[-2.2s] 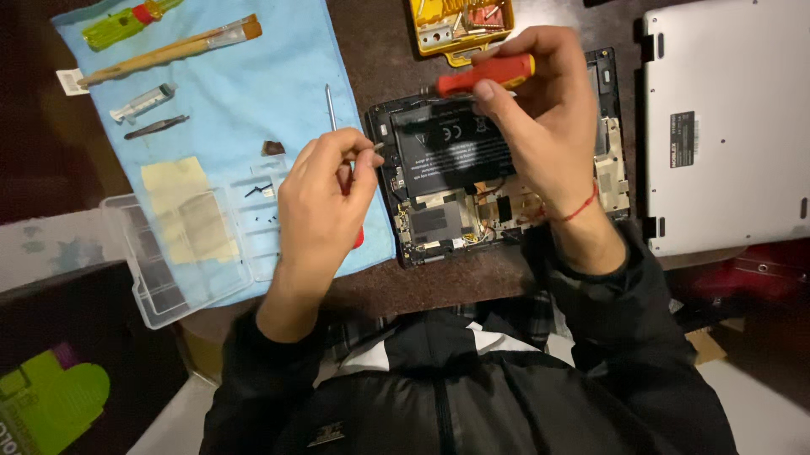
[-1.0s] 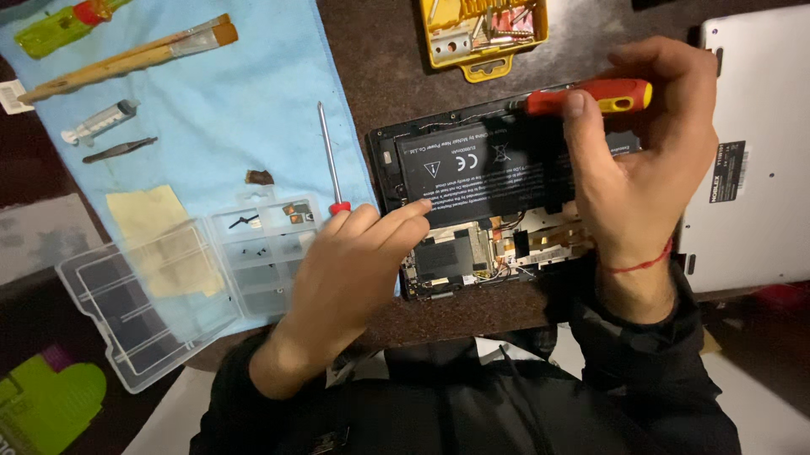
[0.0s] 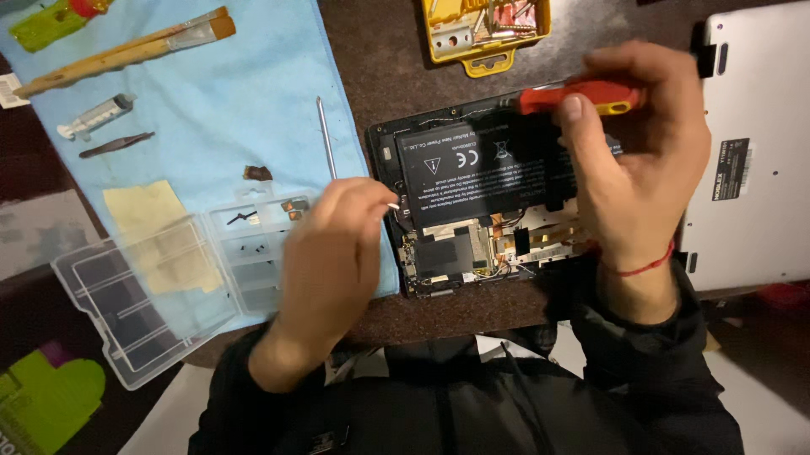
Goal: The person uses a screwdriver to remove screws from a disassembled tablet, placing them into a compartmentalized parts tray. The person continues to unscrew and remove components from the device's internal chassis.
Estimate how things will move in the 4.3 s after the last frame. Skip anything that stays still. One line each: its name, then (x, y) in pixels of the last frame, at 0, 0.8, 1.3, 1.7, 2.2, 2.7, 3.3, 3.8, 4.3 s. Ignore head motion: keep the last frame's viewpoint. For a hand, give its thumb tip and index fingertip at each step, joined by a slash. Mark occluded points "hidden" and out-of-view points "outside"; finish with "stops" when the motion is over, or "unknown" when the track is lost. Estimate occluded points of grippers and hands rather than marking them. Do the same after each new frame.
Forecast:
red and yellow screwdriver: (577, 97) (583, 93) (586, 94) (588, 95) (582, 96) (478, 174) (456, 191) (449, 199) (474, 176)
small metal screwdriver bit: (394, 206) hidden hidden hidden (393, 203) (382, 194) (379, 199) (369, 201) (392, 179)
left hand: (371, 204)/(391, 201) (385, 230)/(422, 184) (392, 235)/(422, 198) (382, 233)/(419, 192) (385, 211)/(398, 192) (365, 200)/(347, 197) (369, 204)/(356, 203) (369, 204)/(346, 192) (369, 212)/(325, 223)
right hand: (571, 93)/(601, 63) (579, 91)/(593, 74) (588, 96)/(598, 75) (589, 99)/(600, 77) (580, 97)/(594, 75) (479, 191)/(499, 164) (460, 204)/(476, 184) (455, 220)/(471, 185) (489, 185)/(499, 152)

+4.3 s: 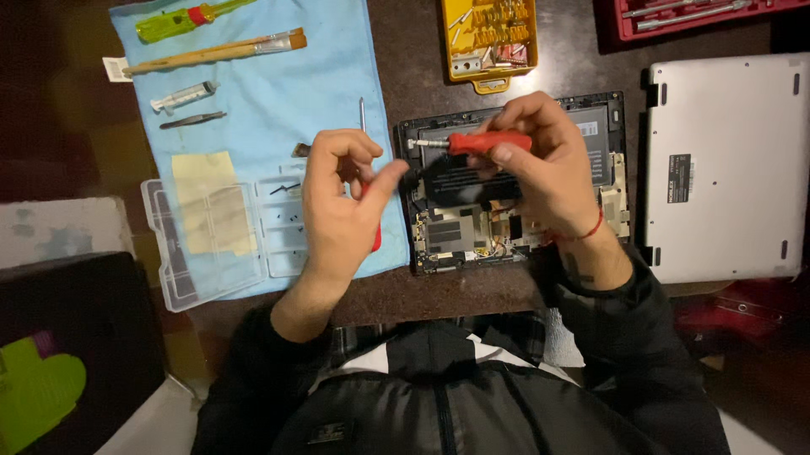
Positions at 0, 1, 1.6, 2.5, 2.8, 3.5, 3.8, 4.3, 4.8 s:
red and yellow screwdriver: (482, 143) (477, 148) (482, 144) (487, 140) (490, 138) (533, 107) (611, 89) (701, 126) (671, 136)
small metal screwdriver bit: (419, 143) (419, 148) (425, 145) (428, 139) (430, 137) (467, 99) (537, 70) (615, 118) (599, 133)
left hand: (400, 164)/(368, 162) (291, 254)/(285, 246) (267, 228)/(278, 234) (279, 233)/(292, 233) (299, 206)/(289, 227) (345, 195)/(351, 196) (399, 188)/(408, 188) (466, 182)/(478, 181) (533, 192)/(542, 182)
right hand: (493, 146)/(501, 127) (484, 154)/(498, 133) (487, 153)/(505, 130) (490, 146)/(507, 125) (495, 143)/(513, 123) (550, 111)/(564, 85) (615, 104)/(638, 71) (674, 131)/(723, 105) (646, 140)/(696, 111)

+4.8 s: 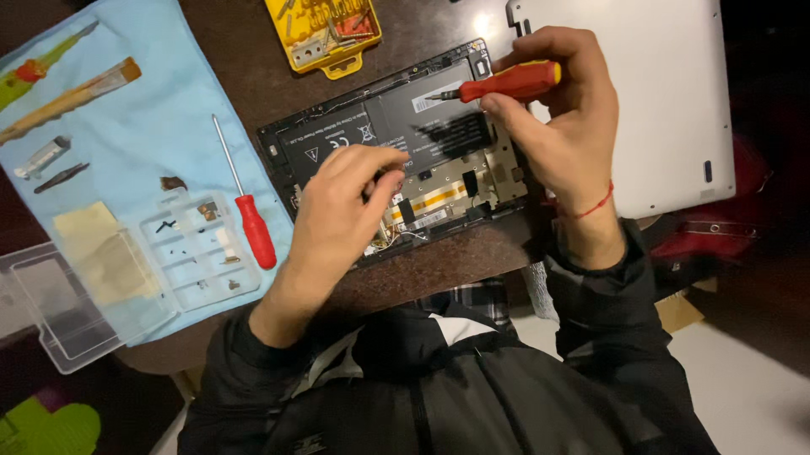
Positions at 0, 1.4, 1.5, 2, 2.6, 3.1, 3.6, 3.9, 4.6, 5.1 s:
small metal screwdriver bit: (433, 97) (436, 93) (436, 92) (441, 88) (439, 90) (439, 90) (440, 90) (440, 90) (434, 116) (443, 109)
left hand: (398, 173)/(404, 161) (425, 176)/(424, 168) (421, 176)/(422, 164) (418, 173)/(420, 174) (425, 179)/(423, 176) (419, 181)/(419, 178) (422, 178)/(421, 177) (420, 180)/(424, 185) (416, 180)/(424, 170) (412, 183)/(419, 180)
right hand: (484, 93)/(521, 50) (481, 99)/(513, 61) (481, 98)/(513, 62) (484, 96)/(517, 59) (484, 96)/(516, 59) (486, 97)/(516, 61) (485, 96)/(518, 62) (487, 96)/(519, 60) (481, 109)/(514, 70) (491, 94)/(520, 54)

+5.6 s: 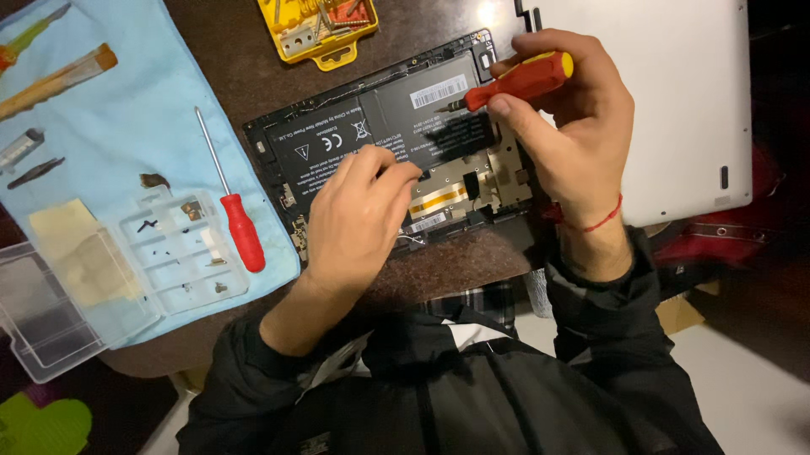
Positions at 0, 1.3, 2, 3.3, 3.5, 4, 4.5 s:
red and yellow screwdriver: (516, 83) (475, 144) (476, 164) (470, 140) (468, 140) (465, 141) (443, 165)
small metal screwdriver bit: (440, 110) (406, 172) (415, 184) hidden hidden hidden hidden
left hand: (406, 182)/(411, 176) (394, 176)/(403, 167) (397, 176)/(401, 171) (408, 201)/(407, 183) stops
right hand: (491, 96)/(519, 48) (459, 156)/(494, 88) (467, 170)/(537, 108) (448, 157)/(494, 100) (451, 156)/(492, 102) (446, 158)/(485, 103) (428, 179)/(441, 137)

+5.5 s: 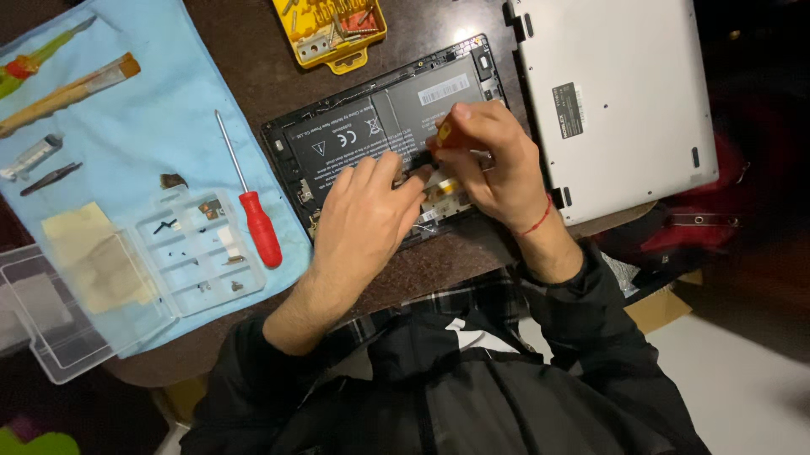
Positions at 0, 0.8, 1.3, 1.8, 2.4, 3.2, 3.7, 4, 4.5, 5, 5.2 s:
red and yellow screwdriver: (447, 136) (467, 124) (481, 119) (477, 119) (466, 129) (425, 161) (439, 146) (447, 142) (452, 143) stops
left hand: (421, 192)/(407, 193) (415, 191)/(424, 169) (415, 192)/(427, 168) (414, 195)/(426, 168) (417, 192)/(426, 169) (406, 206)/(399, 196) (410, 191)/(412, 189) (406, 191)/(422, 179) (403, 192)/(416, 185) (404, 191)/(411, 190) (406, 190)/(416, 185)
right hand: (439, 146)/(455, 106) (467, 136)/(487, 95) (479, 128)/(511, 88) (472, 134)/(499, 92) (471, 141)/(486, 105) (436, 171)/(423, 165) (441, 150)/(438, 118) (436, 152)/(449, 115) (441, 155)/(458, 123) (444, 154)/(465, 114) (452, 147)/(460, 115)

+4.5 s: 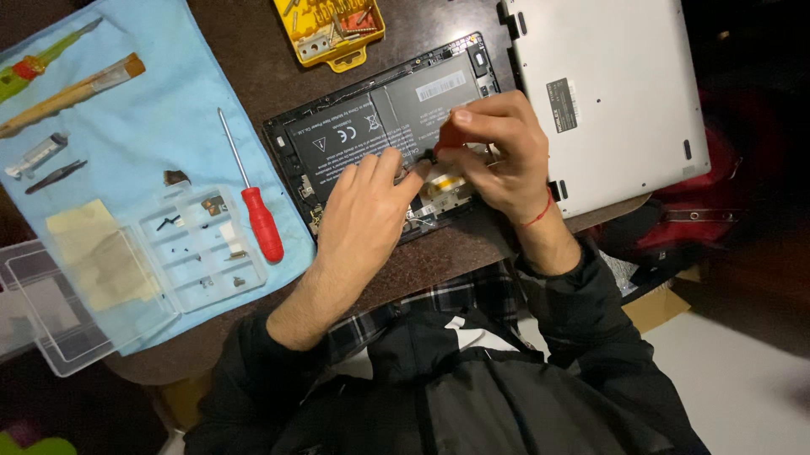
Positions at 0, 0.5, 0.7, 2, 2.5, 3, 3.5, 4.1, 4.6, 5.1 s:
left hand: (402, 187)/(415, 179) (403, 185)/(410, 184) (405, 184)/(415, 179) (406, 182)/(418, 171) (408, 185)/(414, 177) (407, 185)/(412, 181) (407, 188)/(416, 175) (407, 186)/(409, 181) (395, 163)/(397, 154) (389, 157)/(390, 151)
right hand: (439, 148)/(455, 115) (441, 147)/(462, 106) (449, 139)/(457, 107) (447, 158)/(473, 135) (429, 166)/(446, 140) (435, 156)/(444, 133) (453, 150)/(475, 120) (450, 158)/(452, 139) (455, 151)/(462, 136) (448, 152)/(452, 141)

